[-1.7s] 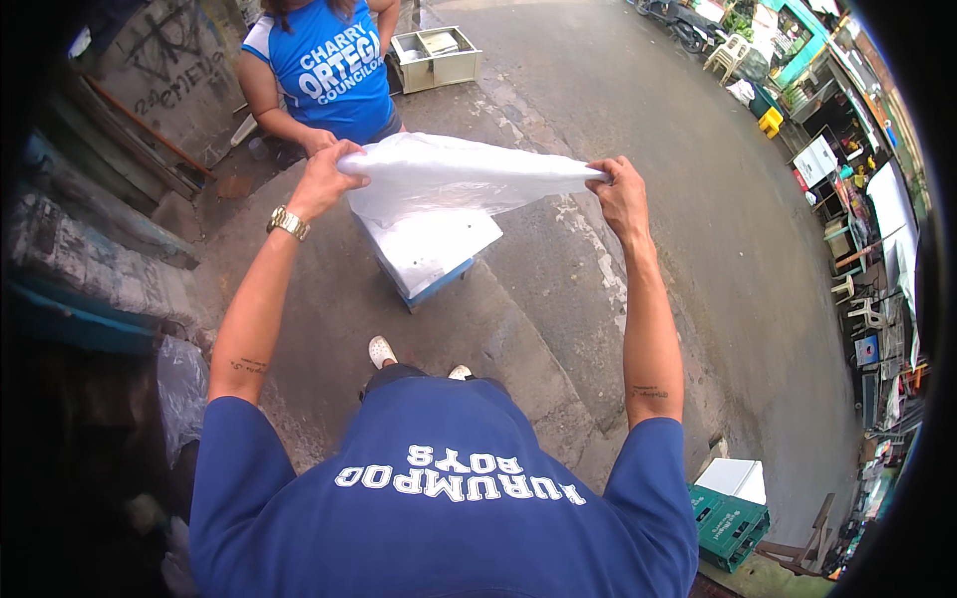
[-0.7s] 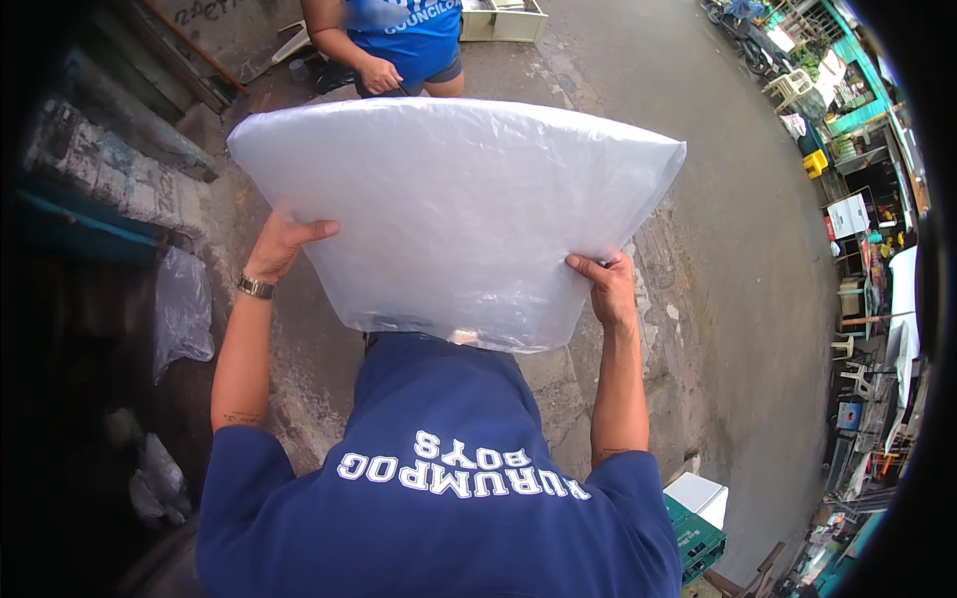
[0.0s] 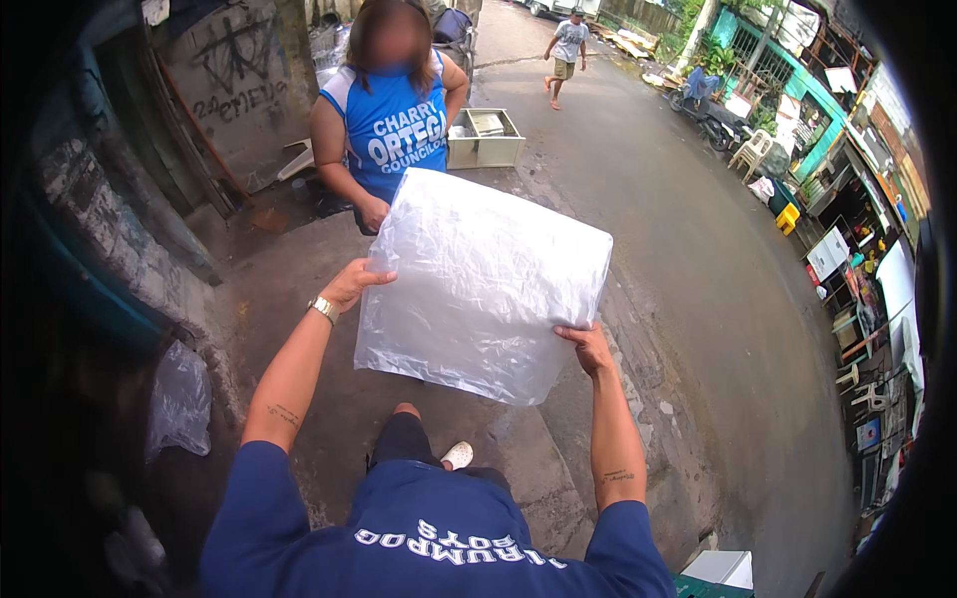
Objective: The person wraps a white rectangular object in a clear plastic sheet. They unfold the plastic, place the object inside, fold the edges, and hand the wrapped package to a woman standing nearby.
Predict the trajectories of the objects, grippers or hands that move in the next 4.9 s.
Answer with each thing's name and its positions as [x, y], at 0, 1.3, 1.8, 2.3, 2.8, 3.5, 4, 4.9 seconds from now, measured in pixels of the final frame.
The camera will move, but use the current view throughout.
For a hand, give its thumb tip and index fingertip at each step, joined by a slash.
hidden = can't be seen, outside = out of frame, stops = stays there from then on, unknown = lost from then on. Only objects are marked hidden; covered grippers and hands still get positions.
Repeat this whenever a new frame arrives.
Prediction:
folded stack of translucent white plastic bags: [481, 287] [416, 431] [424, 446] [401, 455] [407, 403] [416, 417] stops
left hand: [395, 281]/[398, 268] [412, 391]/[406, 372] [432, 419]/[424, 418] [375, 425]/[366, 433] [390, 380]/[381, 397] [403, 391]/[390, 404] [402, 390]/[390, 403] [386, 393]/[379, 405]
right hand: [556, 324]/[556, 313] [473, 444]/[480, 455] [430, 401]/[431, 395] [411, 429]/[420, 432] [424, 380]/[437, 384] [447, 406]/[449, 412] [458, 405]/[464, 411] [448, 411]/[446, 417]

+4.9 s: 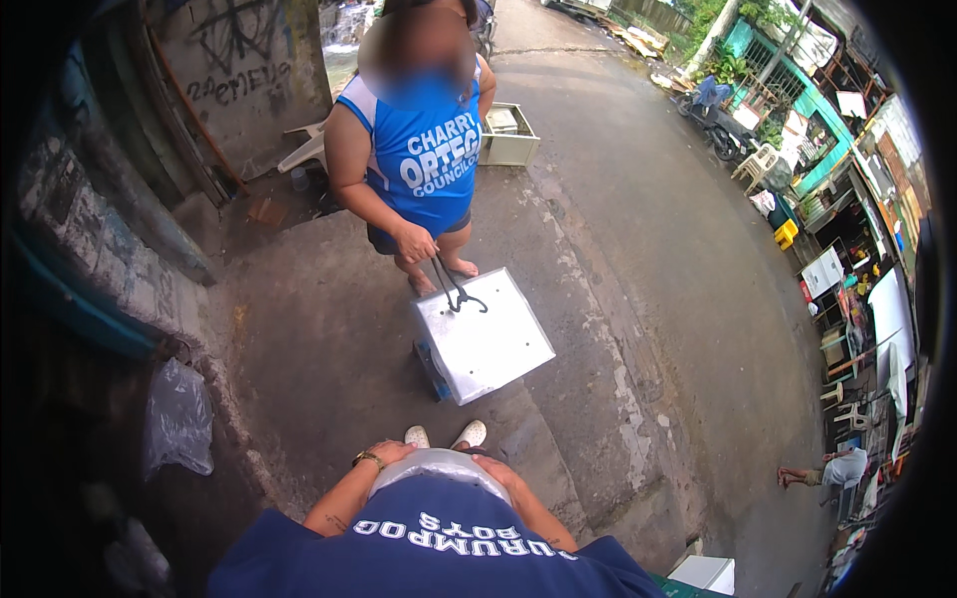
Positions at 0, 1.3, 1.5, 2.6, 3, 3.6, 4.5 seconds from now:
folded stack of translucent white plastic bags: [440, 465] [471, 352] [471, 354] [511, 349] [514, 345] [503, 327] [509, 352]
left hand: [414, 442]/[403, 448] [386, 303]/[391, 285] [381, 310]/[384, 302] [486, 326]/[493, 311] [462, 370]/[480, 331] [464, 331]/[476, 310] [480, 322]/[480, 300]
right hand: [475, 456]/[470, 458] [563, 357]/[570, 334] [568, 363]/[572, 346] [548, 374]/[551, 350] [560, 396]/[547, 364] [543, 361]/[537, 336] [576, 354]/[563, 324]

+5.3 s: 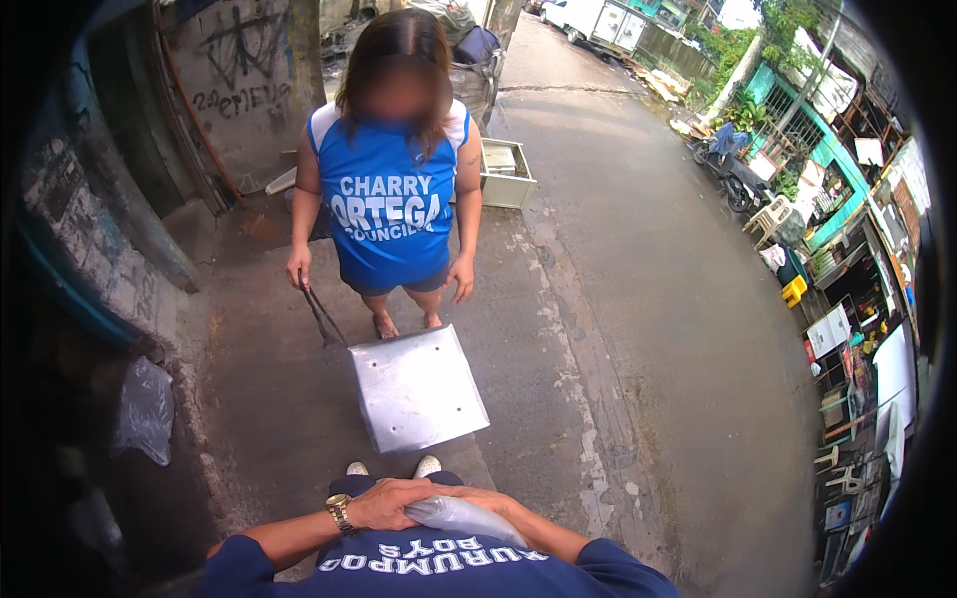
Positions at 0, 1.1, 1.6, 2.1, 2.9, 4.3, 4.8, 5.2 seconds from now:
folded stack of translucent white plastic bags: [461, 516] [398, 435] [400, 405] [396, 398] stops
large clear plastic bag with label: [145, 410] [145, 410] [145, 410] [145, 410] [145, 410] [132, 427] [150, 462] [116, 458]
left hand: [423, 522]/[446, 493] [299, 435]/[287, 426] [318, 584]/[317, 585] [269, 529]/[267, 531] [158, 396]/[152, 397] [104, 453]/[98, 444] [76, 482]/[73, 468] unknown
right hand: [431, 498]/[416, 492] [419, 441]/[417, 428] [437, 415]/[450, 399] [457, 419]/[460, 412] [397, 457]/[400, 453] [213, 390]/[225, 380] [177, 336]/[198, 327] [162, 321]/[182, 308]

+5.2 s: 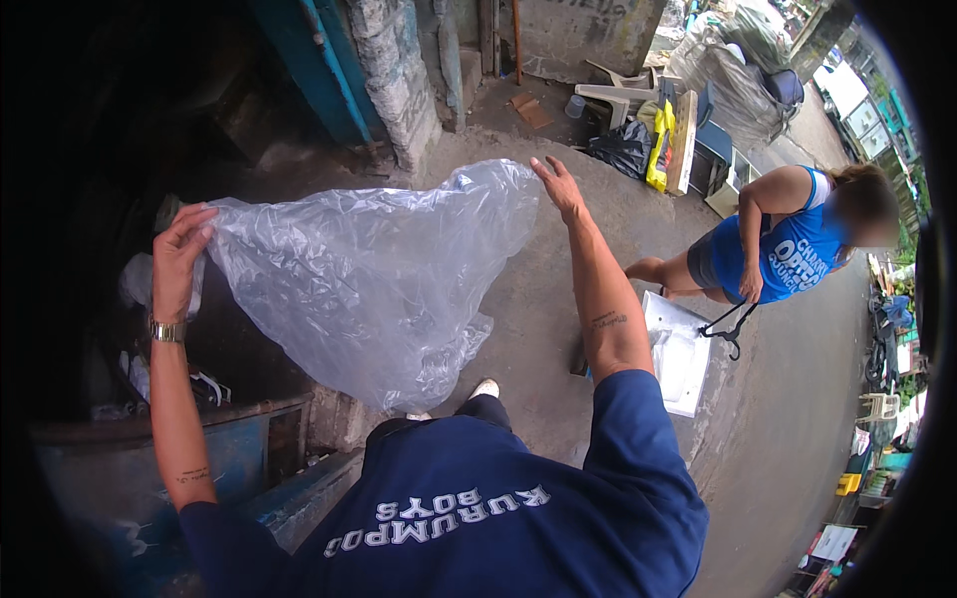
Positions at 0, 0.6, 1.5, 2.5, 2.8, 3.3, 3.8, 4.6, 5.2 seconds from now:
large clear plastic bag with label: [374, 284] [277, 271] [187, 178] [331, 280] [304, 193] [396, 293] [395, 295] [328, 311] [331, 378]
left hand: [208, 233]/[214, 217] [137, 266]/[134, 254] [69, 248]/[66, 248] [184, 295]/[185, 288] [176, 295]/[175, 286] [243, 210]/[252, 199] [253, 192]/[256, 181] [335, 350]/[339, 322] [319, 417]/[325, 402]
right hand: [530, 161]/[544, 160] [425, 188]/[424, 180] [339, 43]/[362, 36] [424, 195]/[418, 184] [436, 236]/[425, 224] [518, 284]/[516, 267] [553, 319]/[552, 310] [353, 327]/[358, 325] [332, 427]/[333, 421]

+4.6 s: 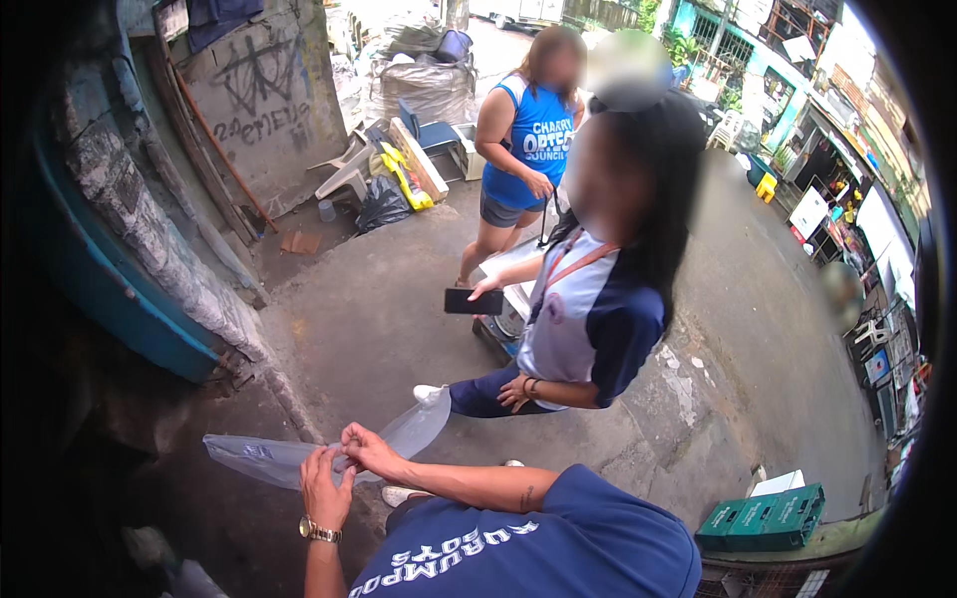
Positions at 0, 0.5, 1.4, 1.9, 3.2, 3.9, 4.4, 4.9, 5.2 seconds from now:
large clear plastic bag with label: [314, 457] [377, 495] [353, 520] [312, 565] [438, 457] [459, 440] [491, 420] [483, 441] [496, 449]
left hand: [346, 469]/[328, 446] [388, 521]/[379, 503] unknown
right hand: [340, 446]/[341, 441] [403, 510]/[398, 508] [446, 375]/[448, 377] [414, 403]/[415, 411] [573, 314]/[562, 308] [581, 339]/[576, 335] [624, 340]/[620, 322] [643, 368]/[637, 363] [654, 388]/[649, 387]

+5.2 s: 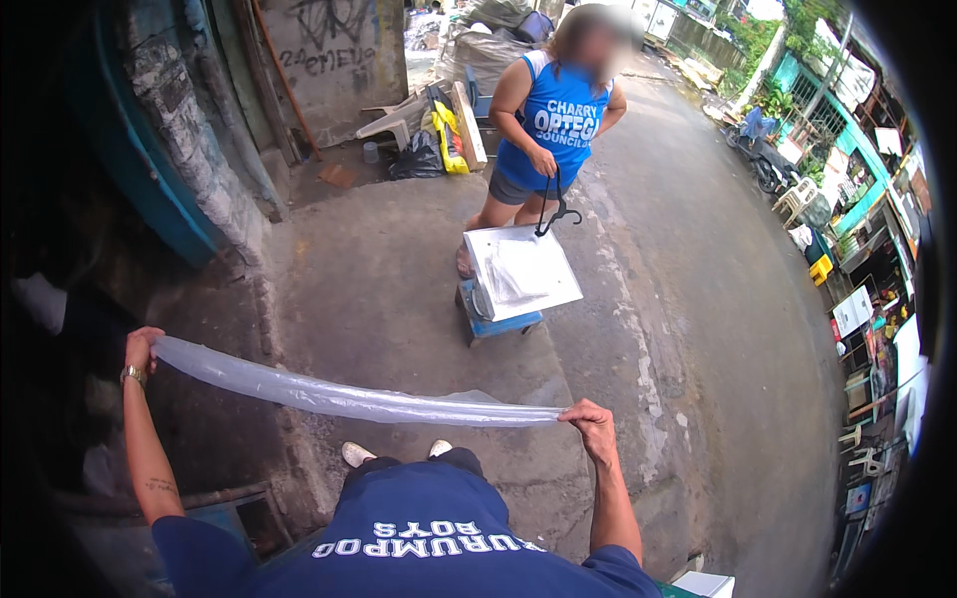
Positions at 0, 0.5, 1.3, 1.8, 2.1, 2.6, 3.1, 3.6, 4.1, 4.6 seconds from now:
large clear plastic bag with label: [351, 401] [293, 377] [251, 320] [235, 352] [289, 347] [345, 332] [351, 320] [384, 362] [418, 422] [331, 316]
left hand: [149, 338]/[157, 335] [247, 308]/[251, 303] [70, 137]/[77, 154] [48, 158]/[52, 171] [78, 204]/[86, 208] [153, 212]/[158, 216] [237, 241]/[255, 218] [367, 317]/[353, 305] [360, 331]/[351, 326] [289, 252]/[304, 226]
right hand: [565, 423]/[557, 419] [323, 386]/[308, 351] [380, 368]/[372, 348] [416, 381]/[418, 371] [491, 343]/[491, 338] [591, 343]/[592, 338] [567, 390]/[568, 381] [444, 350]/[446, 341] [357, 462]/[360, 451] [439, 264]/[457, 217]

